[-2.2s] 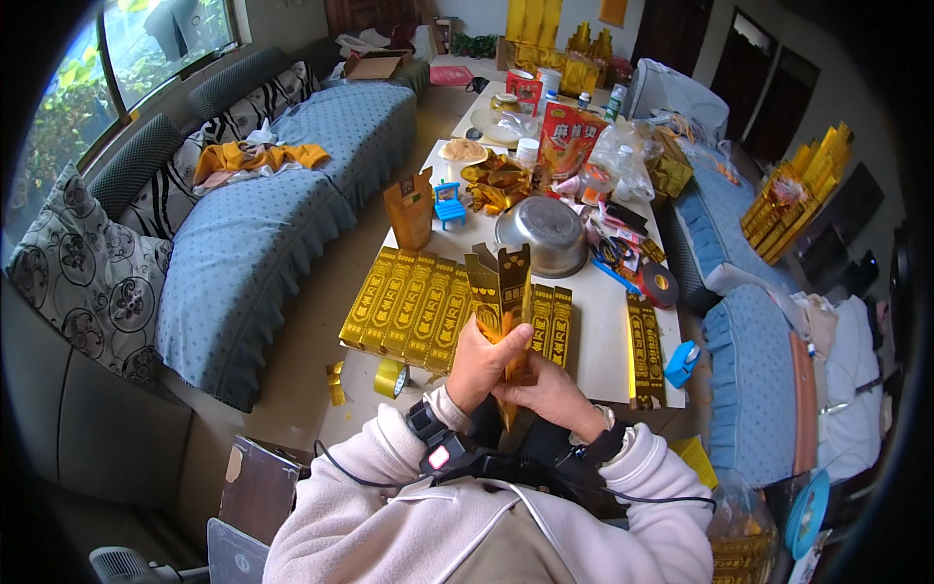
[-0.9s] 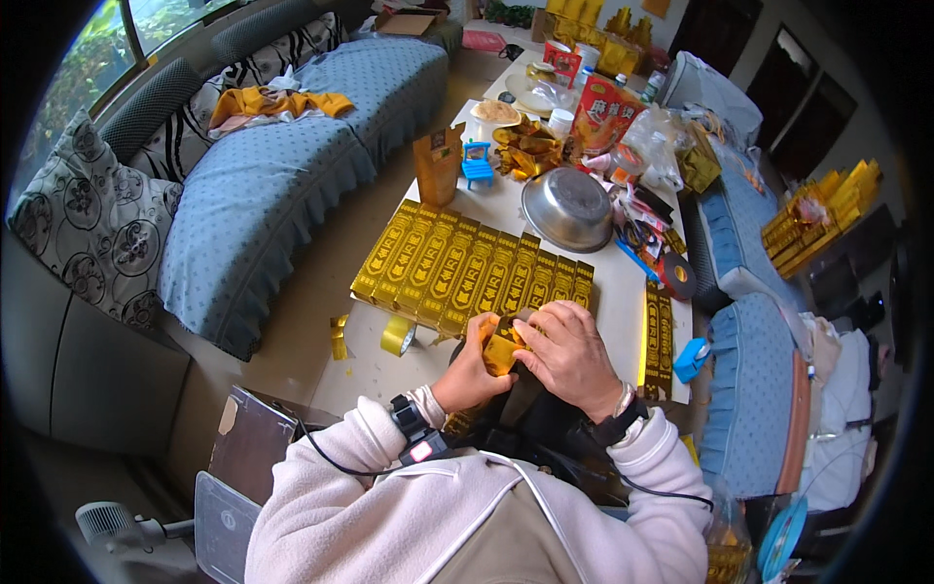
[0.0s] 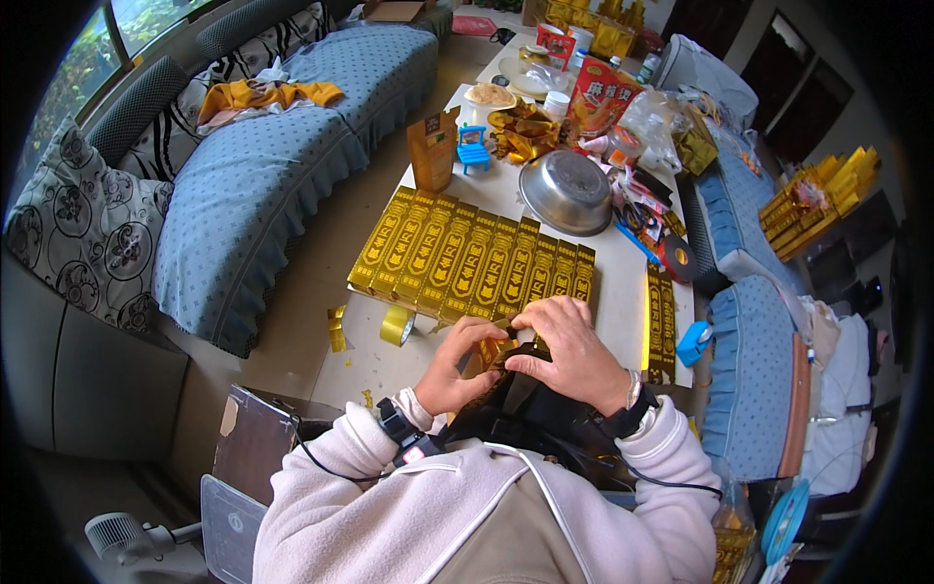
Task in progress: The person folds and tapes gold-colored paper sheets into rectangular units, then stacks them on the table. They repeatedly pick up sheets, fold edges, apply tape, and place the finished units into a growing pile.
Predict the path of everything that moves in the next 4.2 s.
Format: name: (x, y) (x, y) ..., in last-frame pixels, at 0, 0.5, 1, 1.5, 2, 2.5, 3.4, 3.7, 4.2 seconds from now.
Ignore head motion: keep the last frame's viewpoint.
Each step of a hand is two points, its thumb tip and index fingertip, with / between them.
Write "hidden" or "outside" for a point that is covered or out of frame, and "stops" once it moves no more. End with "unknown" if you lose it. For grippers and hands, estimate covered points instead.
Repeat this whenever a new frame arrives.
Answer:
gold printed paper box: (492, 359) (489, 362) (491, 368) (490, 368) (493, 371) (505, 365) (595, 287) (615, 317) (637, 332)
left hand: (495, 377)/(500, 335) (496, 375)/(496, 340) (491, 366)/(493, 342) (492, 369)/(497, 353) (504, 372)/(499, 332) (510, 385)/(501, 336) (550, 392)/(600, 396) (631, 287)/(638, 255) (649, 309)/(656, 300)
right hand: (508, 366)/(522, 323) (506, 369)/(512, 329) (508, 341)/(510, 314) (510, 339)/(504, 334) (511, 342)/(517, 338) (513, 350)/(524, 349) (609, 320)/(586, 286) (608, 345)/(623, 313) (620, 348)/(636, 320)

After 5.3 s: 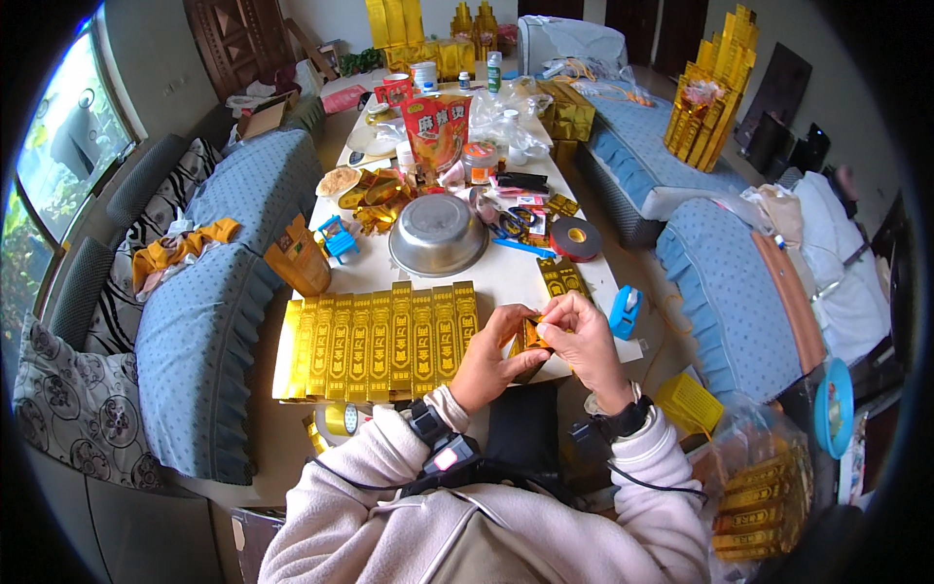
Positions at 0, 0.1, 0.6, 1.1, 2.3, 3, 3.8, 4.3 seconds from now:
gold printed paper box: (530, 345) (529, 344) (534, 333) (512, 337) (489, 325) stops
gold printed paper box: (565, 283) (565, 283) (565, 283) (565, 283) (574, 308) (454, 366) (472, 380) (445, 332)
left hand: (546, 360)/(531, 314) (546, 360)/(531, 314) (538, 356)/(525, 312) (533, 361)/(498, 303) (515, 369)/(515, 335) (460, 364)/(497, 354) (482, 401)/(502, 390) (475, 343)/(469, 311)
right hand: (540, 328)/(548, 321) (538, 328)/(547, 322) (545, 331)/(545, 295) (523, 325)/(543, 281) (575, 329)/(610, 302) (484, 347)/(479, 293) (493, 390)/(494, 366) (472, 375)/(494, 292)

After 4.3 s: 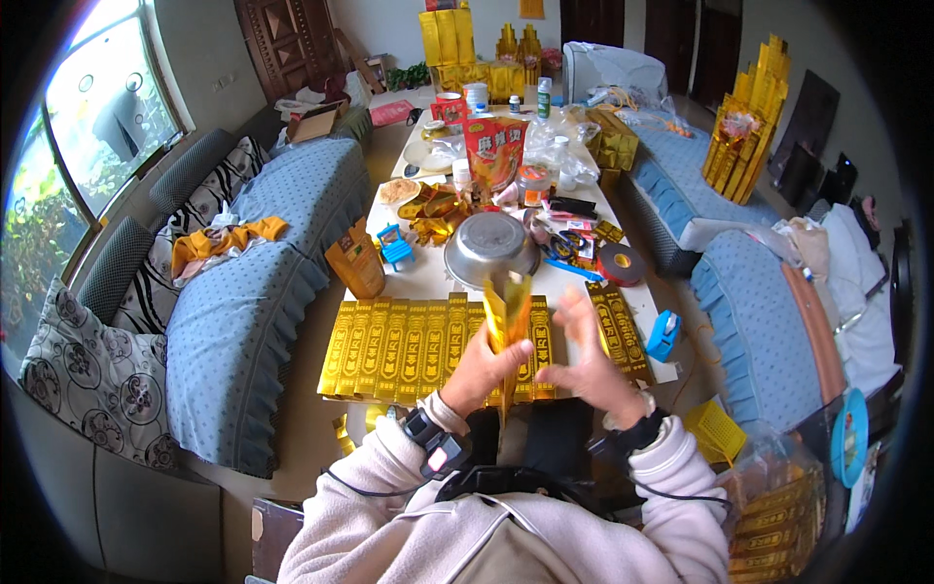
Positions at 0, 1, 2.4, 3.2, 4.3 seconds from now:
gold printed paper box: (508, 339) (482, 347) (427, 417) (429, 412) (450, 413)
left hand: (536, 350)/(528, 321) (509, 326)/(461, 292) (465, 427)/(456, 391) (452, 423)/(445, 413) (482, 434)/(459, 394)
right hand: (531, 379)/(554, 305) (507, 424)/(519, 405) (459, 421)/(454, 406) (451, 410)/(454, 397) (474, 409)/(479, 400)

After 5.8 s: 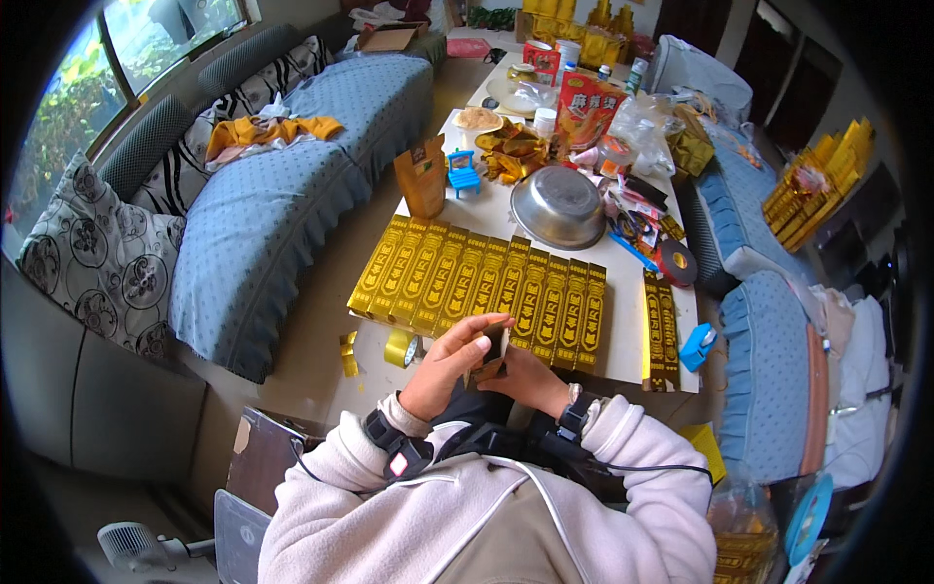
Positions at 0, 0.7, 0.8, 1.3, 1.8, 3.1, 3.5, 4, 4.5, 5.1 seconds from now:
gold printed paper box: (489, 358) (488, 342) (490, 345) (479, 357) (478, 359) (603, 321) (658, 329) (651, 325) stops
left hand: (485, 338)/(504, 317) (484, 361)/(484, 343) (486, 367)/(485, 346) (495, 374)/(490, 362) (504, 390)/(492, 360) (533, 382)/(525, 321) (549, 387)/(559, 348) (548, 386)/(556, 370) (541, 372)/(548, 366) (533, 355)/(539, 348)
right hand: (480, 391)/(477, 351) (490, 362)/(496, 343) (490, 363)/(495, 347) (505, 357)/(501, 351) (498, 367)/(504, 357) (561, 343)/(587, 300) (624, 326)/(635, 315) (636, 338)/(674, 326) (636, 343)/(676, 329) (652, 335)/(687, 326)

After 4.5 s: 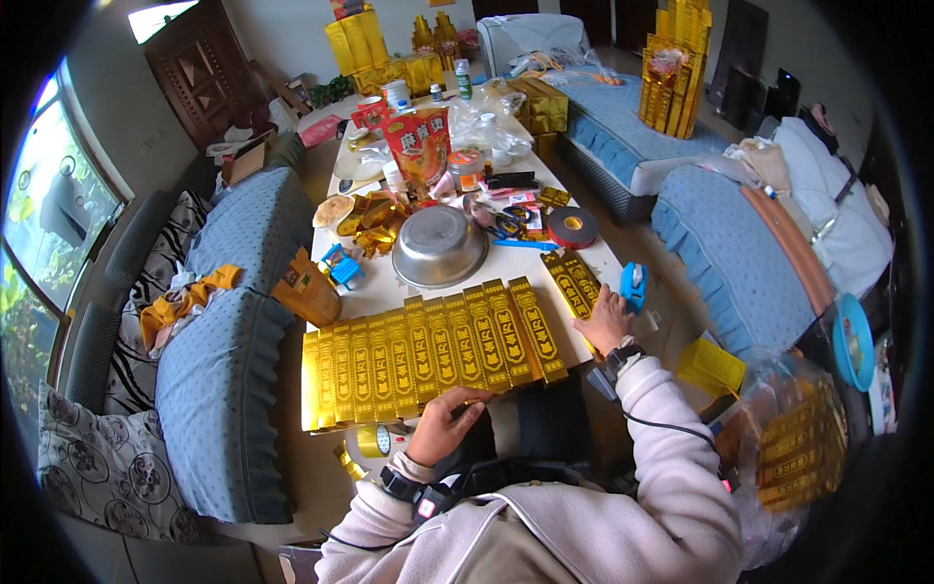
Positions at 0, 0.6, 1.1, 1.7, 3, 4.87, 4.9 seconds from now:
gold printed paper box: (578, 291) (580, 290) (423, 379) (432, 404) (407, 369) (416, 425) (417, 425)
left hand: (481, 407)/(487, 398) (465, 397)/(470, 386) (442, 379)/(450, 336) (453, 405)/(472, 387) (405, 355)/(403, 347) (466, 424)/(415, 386) (465, 426)/(413, 388)
right hand: (575, 321)/(606, 285) (581, 307)/(611, 278) (473, 397)/(465, 354) (467, 378)/(450, 354) (435, 417)/(438, 387) (425, 406)/(437, 401) (424, 408)/(437, 403)

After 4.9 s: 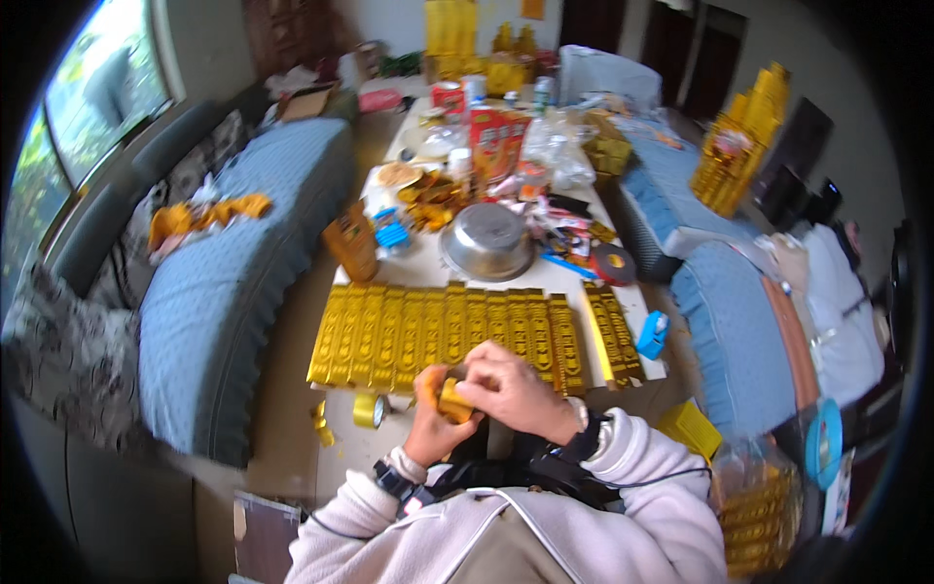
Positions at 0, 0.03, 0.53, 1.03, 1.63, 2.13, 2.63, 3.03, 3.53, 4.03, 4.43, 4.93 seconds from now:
gold printed paper box: (457, 400) (456, 401) (440, 407) (442, 409) (440, 416) (441, 420) (447, 424) (449, 428) (454, 425) (463, 426) (476, 420) (502, 348)
left hand: (482, 415)/(445, 365) (480, 416)/(442, 367) (460, 426)/(419, 385) (445, 429)/(431, 399) (434, 434)/(430, 413) (437, 428)/(432, 416) (444, 425)/(437, 417) (457, 427)/(447, 410) (472, 443)/(447, 403) (482, 446)/(458, 402) (483, 444)/(469, 399) (524, 422)/(556, 408)
right hand: (465, 384)/(475, 383) (463, 386)/(474, 385) (454, 394)/(460, 391) (444, 418)/(456, 399) (440, 424)/(444, 401) (439, 411)/(443, 401) (456, 406)/(444, 403) (450, 411)/(454, 406) (468, 415)/(474, 408) (480, 419)/(487, 411) (499, 408)/(485, 391) (552, 392)/(528, 363)

